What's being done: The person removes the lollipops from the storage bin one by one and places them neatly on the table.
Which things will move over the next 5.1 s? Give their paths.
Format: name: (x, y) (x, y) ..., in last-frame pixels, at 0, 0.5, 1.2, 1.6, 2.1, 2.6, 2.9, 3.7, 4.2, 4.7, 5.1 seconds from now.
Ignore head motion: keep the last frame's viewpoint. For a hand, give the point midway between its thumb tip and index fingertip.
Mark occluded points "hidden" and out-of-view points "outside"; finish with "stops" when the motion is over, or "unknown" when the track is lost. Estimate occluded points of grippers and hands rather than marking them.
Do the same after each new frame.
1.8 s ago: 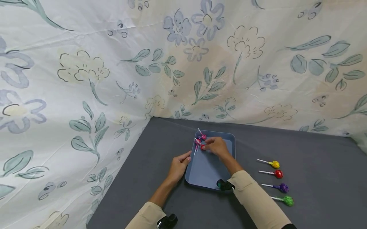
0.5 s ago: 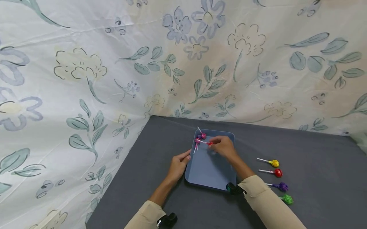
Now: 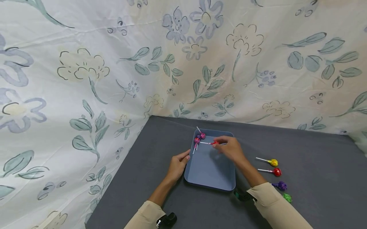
red lollipop: (214, 144) (222, 146) (238, 153) (247, 154) (261, 157) (274, 160) (282, 161) (296, 166) stops
right hand: (215, 143) (224, 145) (240, 153) (250, 153) (265, 156) (278, 159) (286, 160) (303, 165) (305, 167) (305, 166) (303, 161)

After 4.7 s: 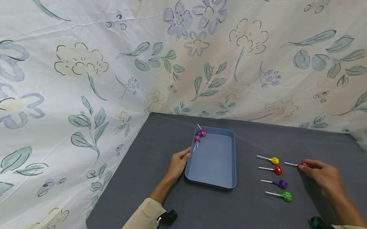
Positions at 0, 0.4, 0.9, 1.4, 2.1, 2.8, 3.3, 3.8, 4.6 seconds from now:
right hand: (306, 164) (305, 159) (296, 152) (279, 148) (247, 146) (227, 145) (218, 143) (213, 139) (209, 136)

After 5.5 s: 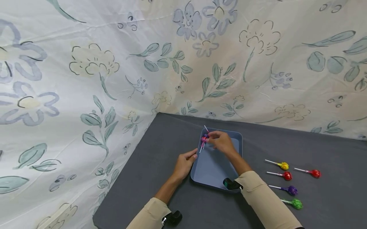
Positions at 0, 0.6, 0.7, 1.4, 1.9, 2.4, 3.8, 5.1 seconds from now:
pink lollipop: (204, 140) (204, 140) (204, 140) (204, 142) (207, 142) (211, 139) (240, 152) (270, 164)
right hand: (209, 137) (205, 139) (205, 140) (205, 141) (209, 140) (213, 138) (241, 150) (270, 163)

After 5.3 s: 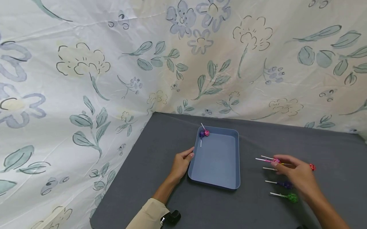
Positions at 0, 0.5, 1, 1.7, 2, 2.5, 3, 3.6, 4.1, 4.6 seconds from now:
pink lollipop: (273, 162) (287, 167) (300, 168) (309, 173) stops
right hand: (272, 161) (288, 165) (302, 165) (314, 172) (315, 174) (315, 175) (320, 171) (296, 155) (268, 147) (247, 141)

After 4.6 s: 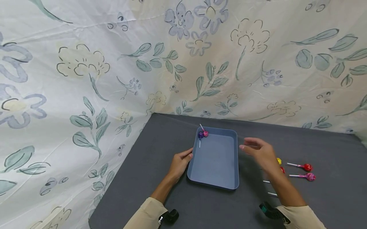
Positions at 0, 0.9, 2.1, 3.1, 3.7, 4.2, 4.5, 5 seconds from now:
right hand: (244, 142) (224, 137) (212, 132) (206, 133) (205, 136) (206, 136) (208, 135) (211, 134)

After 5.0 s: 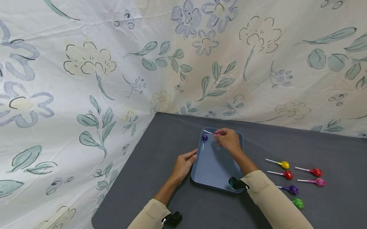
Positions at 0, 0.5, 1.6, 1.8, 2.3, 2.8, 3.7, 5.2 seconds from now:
pink lollipop: (217, 134) (221, 138) (238, 149) (241, 151) (254, 157) (268, 165) (289, 174) (324, 194)
right hand: (216, 134) (222, 137) (238, 148) (241, 150) (255, 154) (269, 162) (290, 172) (328, 195)

